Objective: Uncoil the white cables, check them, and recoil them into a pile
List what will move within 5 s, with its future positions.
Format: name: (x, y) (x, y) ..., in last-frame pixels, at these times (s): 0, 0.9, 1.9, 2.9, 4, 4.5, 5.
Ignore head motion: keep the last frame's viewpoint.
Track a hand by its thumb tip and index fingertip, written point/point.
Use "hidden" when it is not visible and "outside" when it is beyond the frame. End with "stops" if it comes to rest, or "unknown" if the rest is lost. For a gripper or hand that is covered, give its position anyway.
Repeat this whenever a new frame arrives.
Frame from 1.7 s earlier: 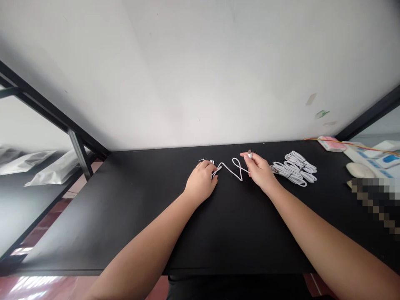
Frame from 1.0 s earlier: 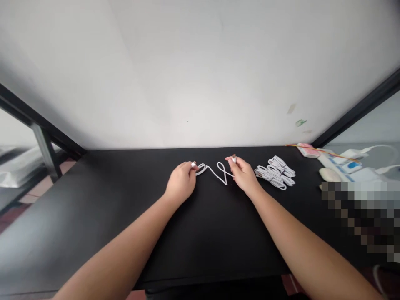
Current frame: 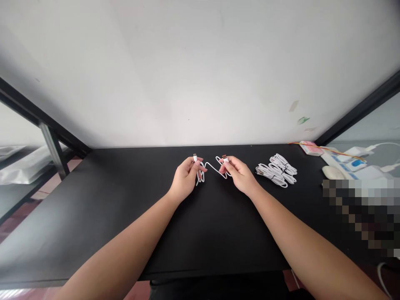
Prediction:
left hand: (201, 161)/(203, 162) (205, 165)/(203, 172) (203, 162)/(210, 166) (209, 169)/(211, 172) (210, 173)/(214, 168) (209, 170)/(212, 168) (198, 162)/(199, 172)
right hand: (226, 161)/(220, 163) (223, 163)/(219, 164) (228, 160)/(217, 162) (224, 164)/(217, 163) (222, 170)/(216, 167) (222, 168)/(216, 166) (232, 158)/(228, 160)

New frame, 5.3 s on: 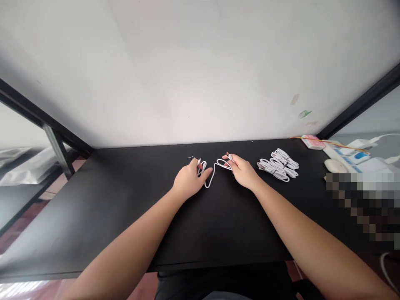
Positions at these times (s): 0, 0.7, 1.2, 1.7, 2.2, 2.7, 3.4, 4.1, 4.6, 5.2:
white USB cable: (214, 169) (214, 172) (214, 165) (213, 166) (206, 168) (200, 165) (218, 174) (222, 176) (226, 173) (228, 170)
left hand: (212, 169)/(202, 171) (203, 174)/(201, 175) (207, 165)/(205, 166) (223, 172)/(215, 173) (214, 163)/(211, 171) (211, 162)/(208, 173) (220, 181)/(216, 186) (225, 182)/(218, 191) (224, 176)/(218, 191) (200, 166)/(195, 157)
right hand: (231, 160)/(225, 158) (222, 171)/(226, 172) (223, 165)/(228, 173) (217, 171)/(219, 172) (211, 183)/(208, 176) (214, 179)/(211, 172) (217, 173)/(221, 175) (219, 170)/(221, 175) (218, 171)/(221, 173) (225, 163)/(228, 167)

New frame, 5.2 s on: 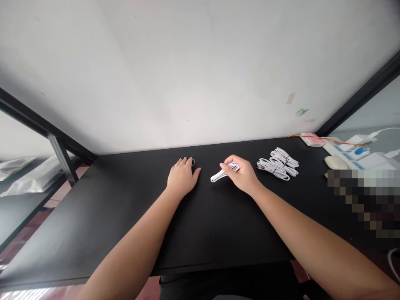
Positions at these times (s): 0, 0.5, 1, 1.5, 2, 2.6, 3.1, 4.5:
white USB cable: (224, 172) (224, 171) (227, 166) (229, 165) (223, 174) (220, 178) stops
white twist tie: (193, 162) (201, 165) (209, 168) (214, 174) hidden hidden hidden hidden
left hand: (198, 168)/(192, 160) (197, 168)/(199, 170) (206, 170)/(205, 171) (207, 173)/(212, 170) (213, 175)/(214, 175) (217, 174)/(213, 174) (216, 174)/(214, 173) (216, 171)/(223, 178)
right hand: (221, 164)/(225, 169) (221, 165)/(225, 168) (226, 159)/(229, 163) (227, 157)/(230, 162) (219, 168)/(222, 171) (216, 172)/(219, 175) (214, 173)/(218, 175) (217, 170)/(220, 172)

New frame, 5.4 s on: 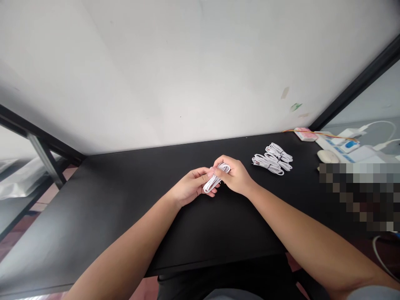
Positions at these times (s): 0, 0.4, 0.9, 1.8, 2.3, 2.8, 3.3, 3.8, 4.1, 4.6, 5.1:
white USB cable: (216, 178) (216, 181) (216, 181) (206, 167) (206, 165) (207, 164) (208, 164) (209, 165) (210, 165) (213, 168) (215, 172)
left hand: (213, 173)/(218, 177) (215, 179)/(214, 178) (218, 181)/(217, 180) (209, 167)/(203, 169) (206, 165)/(203, 167) (204, 163)/(208, 163) (205, 165)/(209, 162) (208, 166)/(210, 161) (212, 172)/(212, 160) (211, 169)/(212, 166) (212, 175)/(213, 174)
right hand: (212, 169)/(215, 171) (209, 172)/(214, 174) (209, 173)/(214, 175) (212, 163)/(214, 158) (210, 166)/(211, 166) (210, 165)/(210, 166) (211, 165)/(211, 166) (209, 169)/(214, 168) (210, 168)/(217, 163) (209, 169)/(212, 166) (210, 166)/(215, 169)

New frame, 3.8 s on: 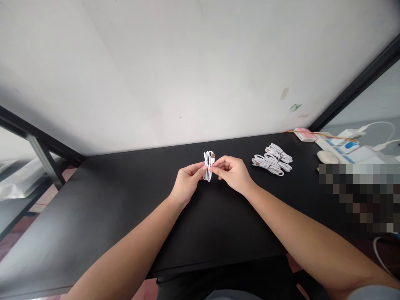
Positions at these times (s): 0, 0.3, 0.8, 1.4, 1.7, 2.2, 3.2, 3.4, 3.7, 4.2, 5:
white USB cable: (209, 166) (210, 166) (213, 169) (215, 173) (216, 174) (217, 176) (219, 178) (219, 179) (212, 172) (209, 170) (206, 170)
left hand: (208, 167)/(210, 162) (212, 173)/(212, 161) (211, 170)/(212, 167) (212, 176)/(213, 175) (209, 175)/(213, 177) (215, 175)/(213, 176) (222, 181)/(215, 178) (224, 188)/(215, 179) (218, 179)/(209, 173) (213, 175)/(205, 171) (210, 173)/(205, 171)
right hand: (209, 169)/(214, 169) (210, 169)/(217, 163) (209, 170)/(212, 167) (210, 167)/(215, 170) (211, 166)/(217, 171) (216, 163)/(217, 169) (212, 165)/(216, 169) (211, 165)/(217, 170) (214, 159)/(214, 165) (214, 163)/(214, 163) (212, 166)/(211, 166)

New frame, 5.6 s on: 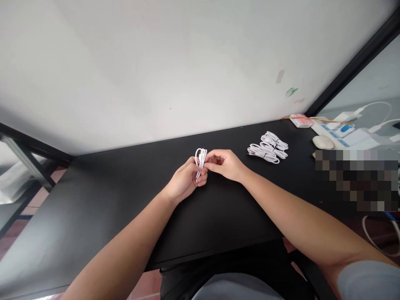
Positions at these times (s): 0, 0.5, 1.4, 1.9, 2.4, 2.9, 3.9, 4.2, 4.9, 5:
left hand: (203, 170)/(202, 165) (206, 169)/(205, 166) (211, 170)/(209, 170) (210, 166)/(204, 168) (207, 163)/(201, 161) stops
right hand: (205, 166)/(204, 164) (208, 169)/(211, 168) (209, 167)/(213, 164) (208, 165)/(212, 162) (208, 164)/(210, 164) (206, 164)/(205, 164) (202, 164)/(205, 164) (205, 161)/(204, 162) stops

